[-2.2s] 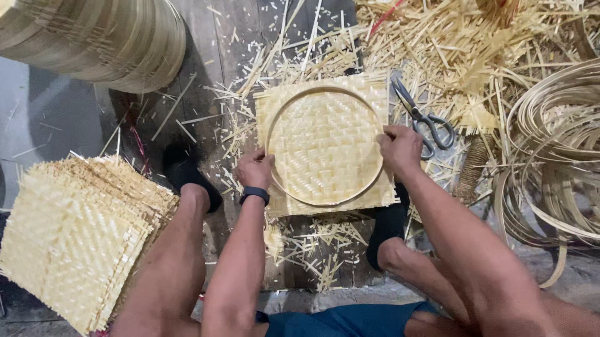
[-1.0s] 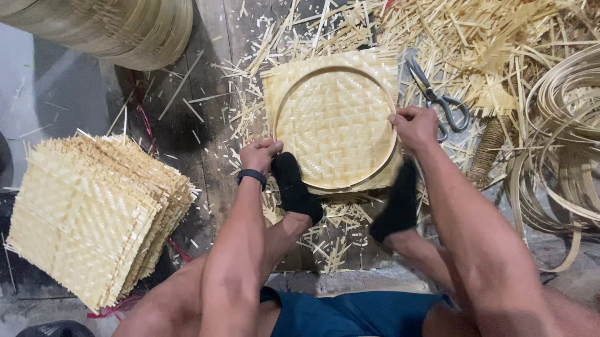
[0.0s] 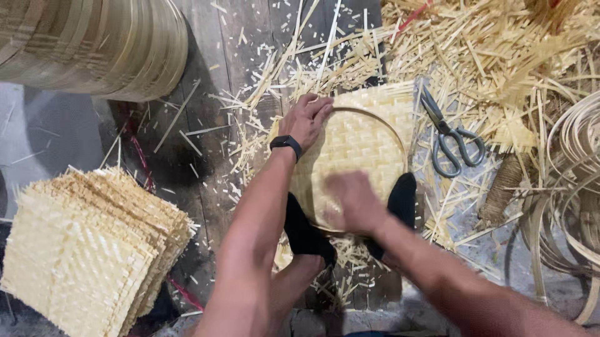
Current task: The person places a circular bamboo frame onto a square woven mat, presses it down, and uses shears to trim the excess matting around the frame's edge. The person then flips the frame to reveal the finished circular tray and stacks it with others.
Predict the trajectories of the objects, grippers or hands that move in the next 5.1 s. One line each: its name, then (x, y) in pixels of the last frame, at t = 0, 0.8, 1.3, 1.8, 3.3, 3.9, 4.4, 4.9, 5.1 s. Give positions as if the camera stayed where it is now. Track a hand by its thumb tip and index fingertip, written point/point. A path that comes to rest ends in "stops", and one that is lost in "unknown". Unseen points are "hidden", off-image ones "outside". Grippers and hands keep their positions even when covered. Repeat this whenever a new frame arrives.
circular bamboo hoop frame: (348, 169) (342, 178) (341, 182) (328, 165) (344, 191) (342, 196) (335, 180) stops
woven bamboo mat (tray base): (349, 167) (342, 178) (341, 181) (328, 165) (344, 191) (342, 196) (337, 180) stops
round wooden mold block: hidden hidden hidden hidden (345, 192) (343, 195) (336, 180) stops
large metal shears: (446, 131) (446, 131) (446, 131) (446, 131) (446, 131) (446, 131) (435, 164) (409, 186) (411, 185)
left hand: (330, 109)/(329, 103) (328, 112)/(314, 126) (300, 125)/(298, 137) (248, 162)/(247, 164) (332, 199)/(298, 180) (333, 187)/(309, 163) (369, 196)/(364, 158) (370, 199)/(368, 161) (368, 202)/(368, 161)
right hand: (324, 210)/(326, 178) (374, 113)/(378, 133) (378, 119)/(377, 135) (513, 157)/(519, 161) (349, 186)/(344, 150) (411, 167)/(415, 154) (432, 194)/(437, 181) (407, 203)/(423, 190) (407, 199)/(423, 199)

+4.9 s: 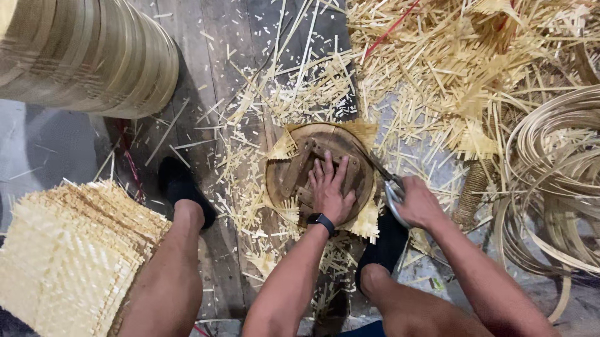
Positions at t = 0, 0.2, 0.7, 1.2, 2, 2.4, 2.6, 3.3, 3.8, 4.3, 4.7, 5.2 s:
large metal shears: (388, 180) (390, 179) (397, 175) (397, 168) (389, 161) (387, 158) (378, 155) (386, 158) (377, 152) (377, 154) (366, 147) (379, 157)
left hand: (352, 194)/(347, 156) (351, 196)/(347, 157) (350, 201)/(352, 161) (340, 213)/(357, 177) (353, 208)/(334, 174) (344, 217)/(336, 180) (335, 216)/(339, 182) (361, 190)/(321, 158) (349, 217)/(341, 170) (333, 225)/(342, 179) (357, 197)/(323, 167) (342, 221)/(331, 179)
right hand: (388, 197)/(403, 184) (389, 193)/(405, 194) (396, 186)/(412, 182) (395, 177)/(412, 173) (394, 176)/(410, 164) (393, 172)/(407, 159) (384, 170)/(399, 158) (387, 175)/(408, 162) (385, 167)/(400, 154) (392, 166)/(399, 162) (381, 162)/(394, 153) (389, 169)/(398, 160)

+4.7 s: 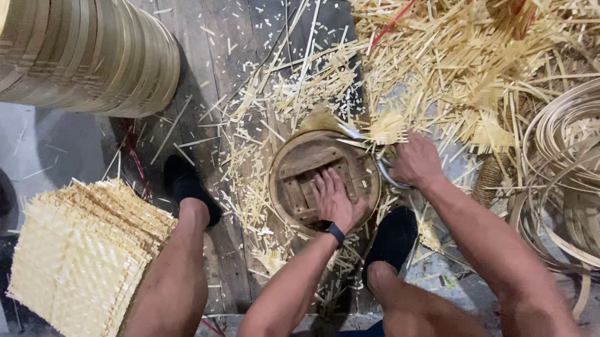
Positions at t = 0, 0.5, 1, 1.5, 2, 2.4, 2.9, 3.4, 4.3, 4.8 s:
circular bamboo hoop frame: (325, 183) (327, 188) (329, 192) (333, 197) (330, 197) (330, 198) (328, 195) (328, 198) (324, 199) (326, 194)
round wooden mold block: (325, 183) (327, 188) (329, 192) (333, 197) (330, 197) (330, 198) (328, 195) (330, 197) (324, 199) (326, 194)
large metal shears: (374, 147) (388, 158) (384, 160) (386, 163) (385, 166) (374, 156) (453, 120) (447, 141) stops
left hand: (363, 199)/(329, 168) (347, 224)/(337, 180) (333, 235)/(343, 192) (322, 237)/(346, 204) (321, 242)/(345, 204) (321, 239)/(344, 206) (324, 227)/(337, 206) (347, 142)/(336, 144) (283, 165)/(275, 170) (273, 194)/(274, 197)
right hand: (390, 163)/(405, 153) (399, 170)/(409, 160) (389, 170)/(411, 166) (395, 178)/(420, 182) (395, 182)/(417, 190) (386, 164)/(401, 158) (440, 146)/(461, 140) (374, 183)/(379, 182) (371, 197)/(377, 202) (374, 194)/(379, 196)

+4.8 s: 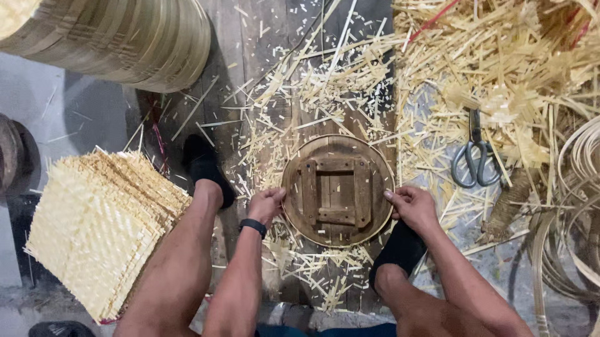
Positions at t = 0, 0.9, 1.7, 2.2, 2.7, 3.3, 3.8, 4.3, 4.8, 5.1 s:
circular bamboo hoop frame: (337, 191) (337, 177) (293, 137) (305, 152) (315, 134) outside outside outside stops
woven bamboo mat (tray base): hidden hidden (296, 139) (305, 153) (315, 136) outside outside outside stops
round wooden mold block: (337, 191) (338, 176) (392, 201) (323, 167) stops
left hand: (284, 188)/(285, 191) (305, 208)/(302, 210) (250, 144)/(242, 136) (240, 129)/(243, 141) (357, 182)/(358, 163) outside outside (166, 224)/(119, 210) (85, 187)/(66, 191) (9, 1)/outside
right hand: (387, 194)/(391, 196) (386, 188)/(393, 183) (440, 185)/(409, 174) (391, 190)/(371, 197) (381, 205)/(385, 212) (375, 209)/(380, 211) stops

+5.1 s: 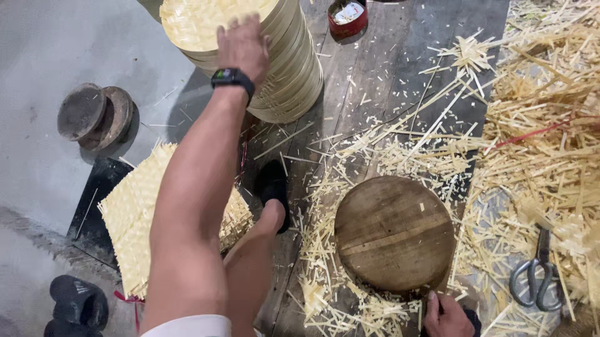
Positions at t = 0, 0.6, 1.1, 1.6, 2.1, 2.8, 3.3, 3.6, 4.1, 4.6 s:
circular bamboo hoop frame: (221, 15) (230, 4) (394, 73) (419, 234) (401, 236) (400, 236) (413, 218) (424, 261) (419, 250) (425, 241)
woven bamboo mat (tray base): (218, 15) (227, 4) (393, 73) (418, 236) (401, 236) (401, 236) (414, 219) (426, 261) (421, 250) (427, 241)
large metal shears: (540, 267) (540, 267) (540, 267) (537, 267) (524, 292) (483, 242) (530, 266) (522, 261) stops
left hand: (258, 38)/(254, 21) (219, 49)/(233, 40) (302, 141)/(316, 138) (343, 230)/(363, 227) (352, 196)/(362, 182) (363, 192)/(374, 173) (358, 233)/(353, 196) (380, 248)/(397, 210) (342, 227)/(341, 217) (391, 192)/(391, 187)
right hand: (431, 295)/(435, 296) (428, 294)/(432, 291) (488, 290)/(494, 294) (517, 292)/(551, 294) (502, 303)/(527, 312) (486, 257)/(510, 266) (516, 296)/(556, 286) (493, 309)/(490, 300) (489, 277)/(497, 266) (487, 273)/(489, 268)

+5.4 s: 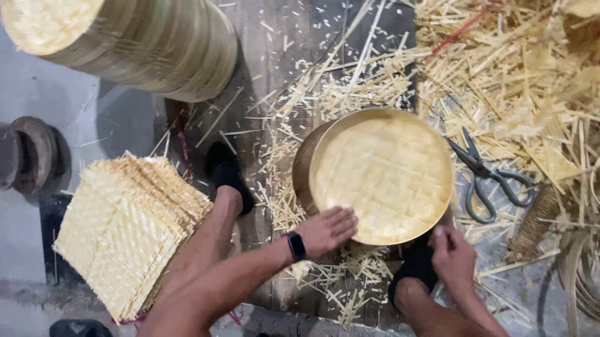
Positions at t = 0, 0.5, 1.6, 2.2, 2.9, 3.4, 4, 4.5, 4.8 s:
circular bamboo hoop frame: (382, 176) outside (80, 12) hidden hidden hidden hidden hidden hidden
woven bamboo mat (tray base): (382, 178) outside hidden hidden hidden hidden hidden hidden hidden
square woven bamboo mat: (118, 240) (118, 240) (118, 240) (95, 228) (130, 199) (136, 197) (9, 171) (357, 189) (363, 185)
left hand: (338, 234)/(359, 223) (81, 1)/outside (173, 199)/(123, 163) (135, 222)/(135, 215) (155, 216)/(155, 208) (177, 222)/(163, 217) (34, 225)/(20, 223) (335, 251)/(337, 243) (305, 186)/(293, 178)
right hand: (438, 231)/(436, 233) (414, 240)/(417, 240) (413, 231)/(415, 231) (415, 191)/(410, 194) (401, 219)/(396, 217) (405, 222)/(400, 219) (407, 220)/(404, 218) (417, 200)/(414, 192) (417, 200)/(423, 195)

